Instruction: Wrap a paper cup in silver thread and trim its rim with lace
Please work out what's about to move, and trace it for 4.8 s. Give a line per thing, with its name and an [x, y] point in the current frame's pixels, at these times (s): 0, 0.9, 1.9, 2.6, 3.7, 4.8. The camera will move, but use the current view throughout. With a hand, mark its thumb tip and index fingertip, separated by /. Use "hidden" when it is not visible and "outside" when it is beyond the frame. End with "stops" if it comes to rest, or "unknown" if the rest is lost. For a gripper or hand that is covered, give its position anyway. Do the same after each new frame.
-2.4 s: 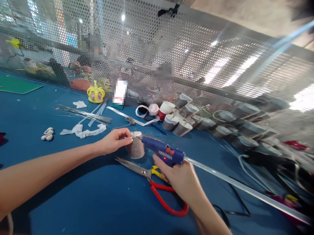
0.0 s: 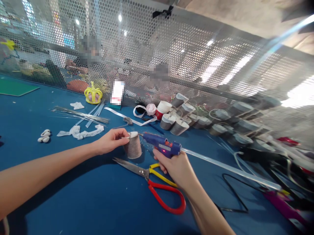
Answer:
silver-wrapped paper cup: [132, 146] [133, 146] [136, 139] [134, 146] [136, 161] [133, 162]
blue hot glue gun: [162, 145] [161, 150] [156, 134] [153, 135] stops
left hand: [132, 140]/[126, 141] [131, 139]/[126, 141] [132, 148]/[129, 152] [133, 142]/[131, 144] [137, 144]/[132, 145] [136, 156]/[131, 156]
right hand: [152, 149]/[155, 159] [154, 158]/[151, 163] [154, 135]/[158, 144] [151, 135]/[150, 141] [153, 143]/[155, 149] [144, 148]/[149, 154]

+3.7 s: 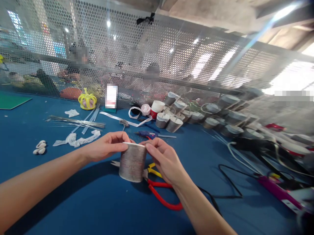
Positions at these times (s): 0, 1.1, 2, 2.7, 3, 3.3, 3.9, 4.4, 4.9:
silver-wrapped paper cup: [132, 162] [130, 164] [131, 156] [129, 152] [131, 150] stops
blue hot glue gun: [148, 135] [148, 135] [148, 135] [148, 135] [149, 137] [158, 127] [154, 148] stops
left hand: [131, 145]/[127, 147] [133, 157]/[128, 158] [130, 150]/[129, 153] [128, 143]/[125, 147] stops
right hand: [148, 143]/[150, 149] [139, 149]/[145, 154] [146, 132]/[146, 136] [147, 120]/[148, 125] [152, 137]/[156, 141] [155, 136]/[158, 136] [151, 154]/[153, 159] [151, 153]/[149, 155] [152, 153]/[150, 156]

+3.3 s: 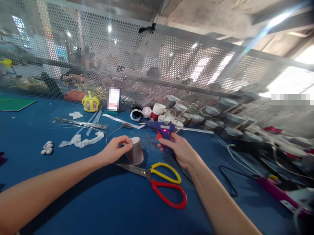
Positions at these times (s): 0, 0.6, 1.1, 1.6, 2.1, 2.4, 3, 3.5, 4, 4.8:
blue hot glue gun: [162, 129] [160, 149] [158, 149] [159, 149] [158, 150] [159, 149] [161, 148] [162, 147] [158, 151] [162, 148]
right hand: [158, 138]/[160, 138] [155, 155]/[156, 159] [155, 154]/[153, 156] [155, 154]/[154, 157] [156, 154]/[154, 157] [157, 153]/[154, 155] [157, 152]/[160, 158] [156, 152]/[160, 161] [154, 155]/[152, 159] [157, 152]/[159, 160]

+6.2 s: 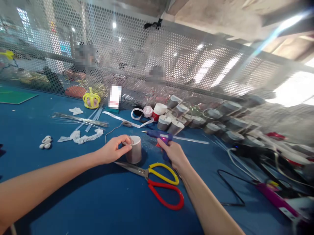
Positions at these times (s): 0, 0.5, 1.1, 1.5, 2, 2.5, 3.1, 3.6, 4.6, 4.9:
silver-wrapped paper cup: [133, 149] [133, 152] [136, 154] [138, 159] [138, 163] [136, 160] [134, 159] [133, 161] [134, 159] [133, 157]
blue hot glue gun: [161, 137] [147, 140] stops
left hand: [131, 146]/[128, 149] [132, 151]/[130, 154] [134, 145]/[130, 148] [138, 145]/[131, 150] [138, 147]/[131, 151] [135, 157]/[136, 148] [135, 151]/[133, 152] [136, 153]/[133, 155] [135, 153]/[132, 156] [135, 151]/[133, 153]
right hand: [157, 138]/[160, 147] [149, 132]/[149, 136] [147, 137]/[147, 140] [154, 143]/[154, 144] [151, 145]/[151, 148] [146, 149]/[149, 152] [143, 150]/[146, 154] [141, 151]/[145, 155] [147, 135]/[150, 137] [112, 113]/[108, 109]

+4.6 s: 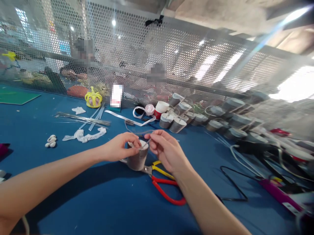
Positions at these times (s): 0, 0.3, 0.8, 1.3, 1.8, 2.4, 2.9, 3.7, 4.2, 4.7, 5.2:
silver-wrapped paper cup: [138, 156] [137, 154] [137, 151] [136, 146] stops
blue hot glue gun: [148, 137] [148, 137] [152, 139] [169, 130] [165, 149] [163, 151] [165, 149] [167, 146] [168, 144] [167, 145] [164, 150]
left hand: [139, 150]/[136, 153] [138, 149]/[137, 151] [136, 145]/[135, 146] [135, 142]/[133, 144] [134, 140]/[132, 142] stops
right hand: [150, 132]/[154, 134] [115, 112]/[111, 107] [157, 139]/[162, 143] [162, 137]/[164, 138] [157, 156]/[158, 158] [159, 158]/[154, 156] [160, 160]/[156, 155] [160, 152]/[161, 159] [159, 149]/[167, 161] [157, 150]/[168, 162] [157, 155]/[162, 163]

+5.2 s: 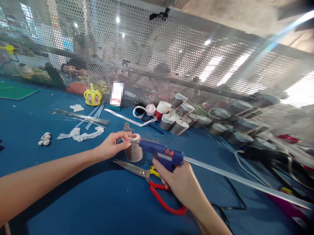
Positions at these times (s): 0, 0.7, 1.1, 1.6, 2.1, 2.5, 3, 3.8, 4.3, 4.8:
silver-wrapped paper cup: [133, 149] [133, 149] [133, 149] [133, 148] [133, 149] [131, 148] [130, 146] [132, 157] [134, 161] [135, 165]
blue hot glue gun: [163, 155] [166, 149] [166, 148] [163, 155] [167, 148] [169, 139] [157, 135] [152, 137] stops
left hand: [133, 143]/[127, 145] [133, 143]/[128, 144] [133, 144]/[128, 145] [133, 143]/[127, 145] [133, 143]/[128, 144] [131, 142]/[128, 144] [131, 146]/[131, 147] [136, 147]/[131, 149] [138, 148]/[132, 150] [135, 148]/[132, 151]
right hand: [155, 159]/[160, 168] [156, 153]/[163, 165] [156, 153]/[165, 165] [153, 159]/[161, 167] [156, 152]/[166, 165] [161, 143]/[165, 148] [155, 138]/[163, 146] [149, 135]/[149, 138] [154, 143]/[153, 145] [151, 146]/[151, 150]

